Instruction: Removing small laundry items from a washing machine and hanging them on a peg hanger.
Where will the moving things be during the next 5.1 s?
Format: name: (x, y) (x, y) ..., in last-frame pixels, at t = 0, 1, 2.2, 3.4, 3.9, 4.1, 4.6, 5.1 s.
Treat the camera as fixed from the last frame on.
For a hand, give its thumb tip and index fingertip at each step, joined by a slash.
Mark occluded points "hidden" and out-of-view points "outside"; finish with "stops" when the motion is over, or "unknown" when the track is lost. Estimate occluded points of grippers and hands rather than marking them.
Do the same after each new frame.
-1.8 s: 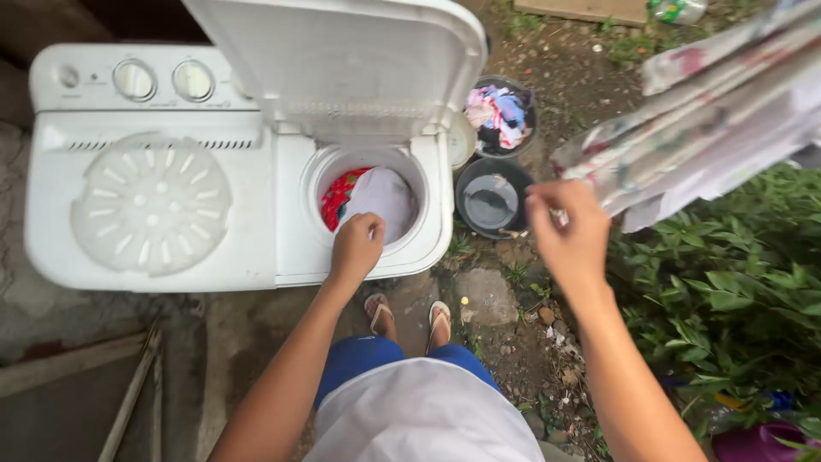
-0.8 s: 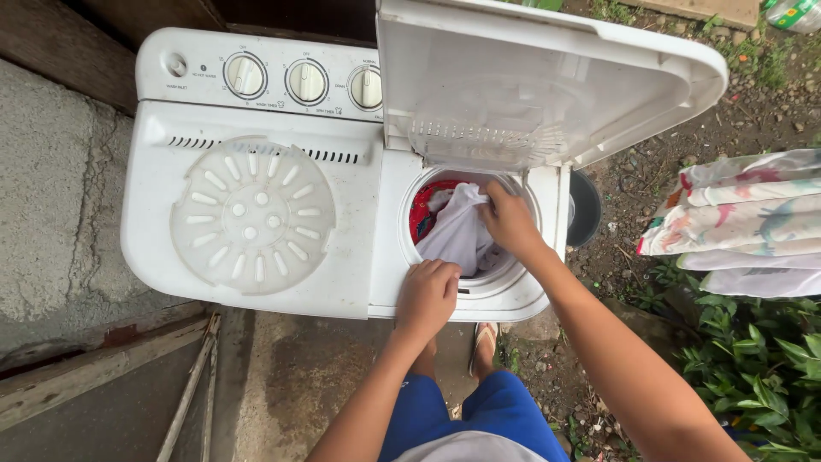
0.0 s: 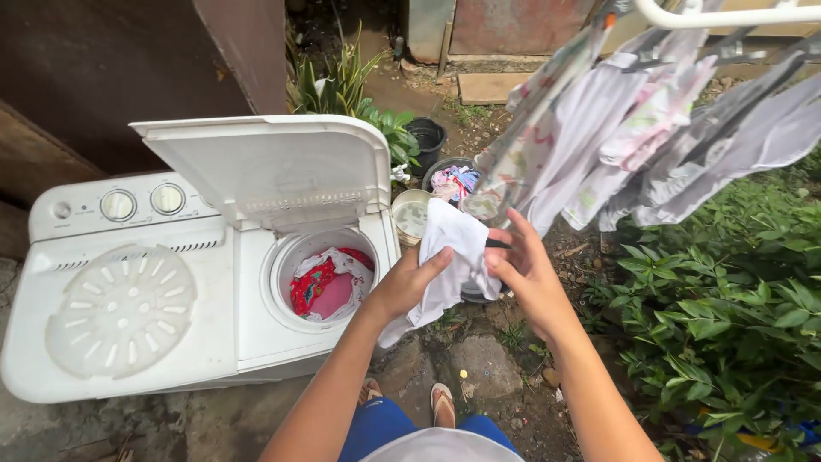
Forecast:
plain white underwear: (445, 257) (480, 244) (703, 309) (781, 120) (763, 118) (767, 118) (727, 160) (727, 160)
white peg hanger with gray clips: (731, 15) (731, 15) outside outside outside outside outside hidden
left hand: (447, 252)/(451, 234) (404, 185)/(426, 200) (719, 254)/(726, 260) outside/(786, 90) (810, 113)/(772, 101) (816, 114)/(777, 100) (743, 204)/(716, 156) (347, 311)/(339, 297)
right hand: (492, 259)/(507, 214) (567, 218)/(558, 224) outside outside outside outside outside (445, 289)/(439, 278)

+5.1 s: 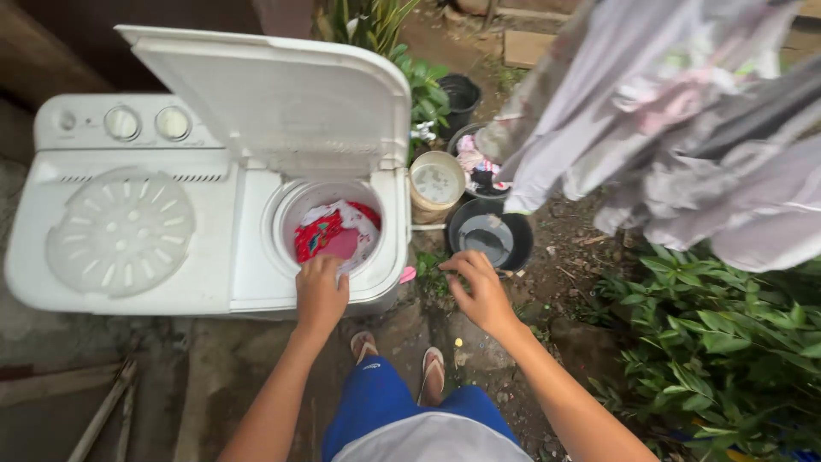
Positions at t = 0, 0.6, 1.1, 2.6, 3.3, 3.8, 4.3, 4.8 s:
white underwear with small red print: (353, 223) (364, 256) (313, 189) (501, 137) outside outside (653, 49) (554, 109)
left hand: (346, 278)/(341, 263) (322, 277)/(316, 269) (308, 215)/(297, 193) outside outside unknown
right hand: (452, 274)/(448, 262) (348, 238)/(346, 215) (327, 147)/(327, 144) outside outside unknown

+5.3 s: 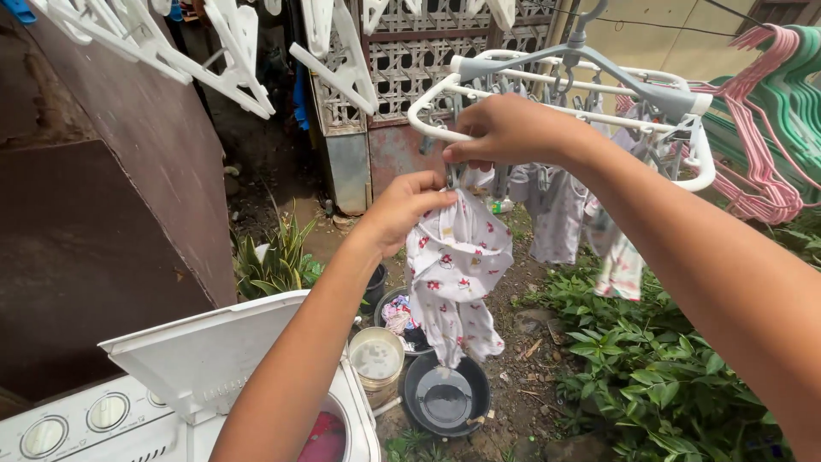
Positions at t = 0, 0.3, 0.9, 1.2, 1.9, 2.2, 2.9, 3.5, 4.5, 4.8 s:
white underwear with small red print: (455, 272) (440, 265) (463, 269) (454, 254) (435, 253) (427, 206) stops
red patterned underwear: hidden hidden hidden hidden (282, 432) (282, 432) (267, 428) (331, 383) (475, 367) (493, 335)
white peg hanger with gray clips: (564, 118) (563, 112) (578, 116) (593, 120) hidden hidden hidden hidden (612, 67) (612, 67)
left hand: (451, 198)/(455, 195) (449, 193)/(455, 189) (444, 179)/(440, 170) (452, 172)/(443, 159) (396, 188)/(390, 185) (285, 384)/(284, 381) outside (291, 363)/(296, 351) (455, 290)/(464, 282) (508, 200)/(516, 206)
right hand: (450, 158)/(474, 156) (471, 149)/(474, 142) (468, 155)/(474, 136) (478, 163)/(478, 143) (445, 228)/(422, 192) (388, 363)/(375, 353) (277, 411)/(273, 414) (417, 347)/(413, 321) (510, 279)/(506, 268) (540, 92)/(539, 66)

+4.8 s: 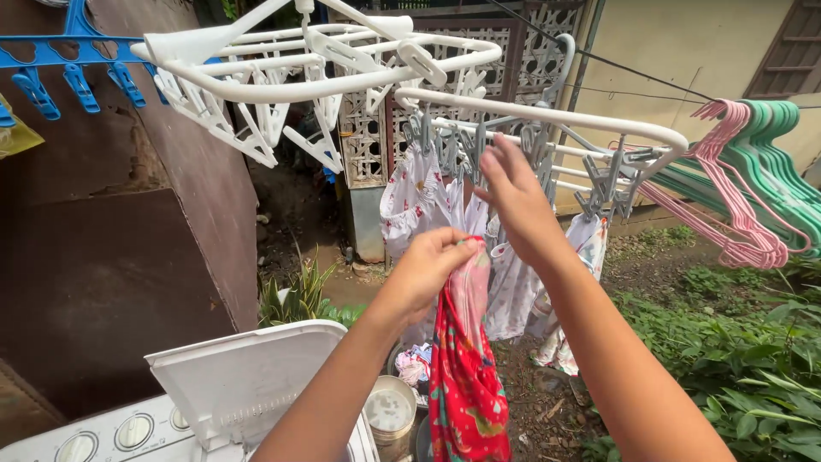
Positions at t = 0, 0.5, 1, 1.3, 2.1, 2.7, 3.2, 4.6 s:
red patterned underwear: (464, 366) (445, 284) (452, 316) (449, 308) (450, 297) stops
pink underwear: outside outside outside outside outside outside outside (493, 378)
white peg hanger with gray clips: (541, 131) (548, 135) (541, 134) (539, 135) hidden hidden hidden (538, 147)
left hand: (473, 244)/(482, 249) (437, 190)/(440, 189) (440, 189)/(444, 190) (442, 179)/(445, 174) (352, 410)/(350, 393) outside outside (458, 333)/(456, 334)
right hand: (490, 157)/(495, 137) (477, 128)/(475, 132) (460, 138)/(475, 123) (463, 128)/(467, 130) (422, 377)/(418, 365) outside (285, 461)/outside (523, 321)/(520, 318)

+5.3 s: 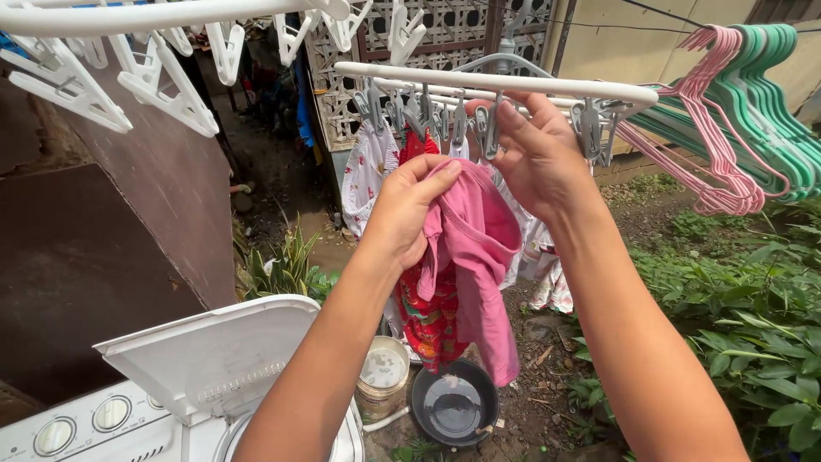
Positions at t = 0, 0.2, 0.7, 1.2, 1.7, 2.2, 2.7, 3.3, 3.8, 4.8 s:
pink underwear: (477, 257) (477, 251) (474, 244) (482, 231) stops
gray-blue underwear: outside outside outside outside outside (293, 443) (243, 444) (350, 394) (521, 370) (521, 277)
left hand: (453, 168)/(459, 166) (455, 165)/(457, 161) (466, 147)/(465, 141) (372, 337)/(374, 325) outside outside outside (323, 376)/(327, 362) (512, 255)/(520, 256) (505, 189)/(505, 178)
right hand: (506, 103)/(494, 89) (491, 112)/(492, 89) (501, 104)/(501, 87) (420, 339)/(421, 333) outside/(315, 455) outside (267, 440)/(271, 417) (399, 363)/(387, 329) (616, 144)/(601, 120) (532, 157)/(527, 134)

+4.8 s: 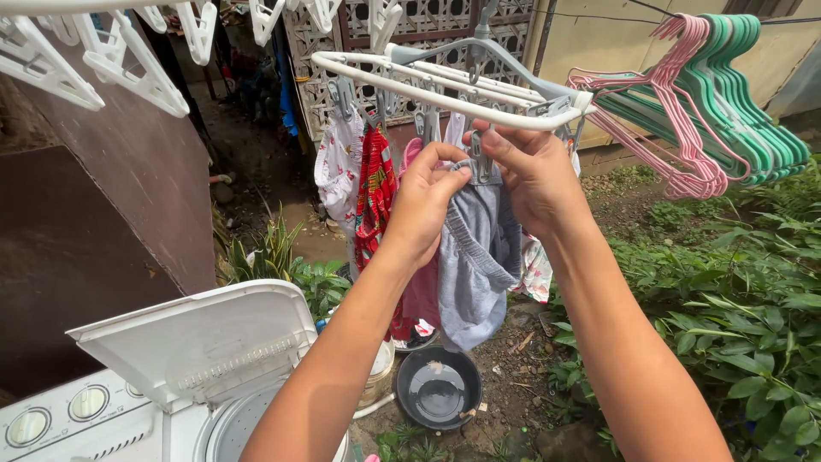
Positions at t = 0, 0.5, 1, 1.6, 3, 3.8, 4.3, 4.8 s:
pale lavender underwear: (260, 452) (260, 452) (260, 452) (260, 452) (260, 452) (267, 436) (203, 455) (264, 399)
left hand: (467, 174)/(466, 163) (322, 393)/(325, 388) (395, 271)/(394, 253) (502, 188)/(496, 177) outside outside outside (237, 394)/(230, 384)
right hand: (489, 142)/(485, 120) (441, 297)/(435, 287) unknown

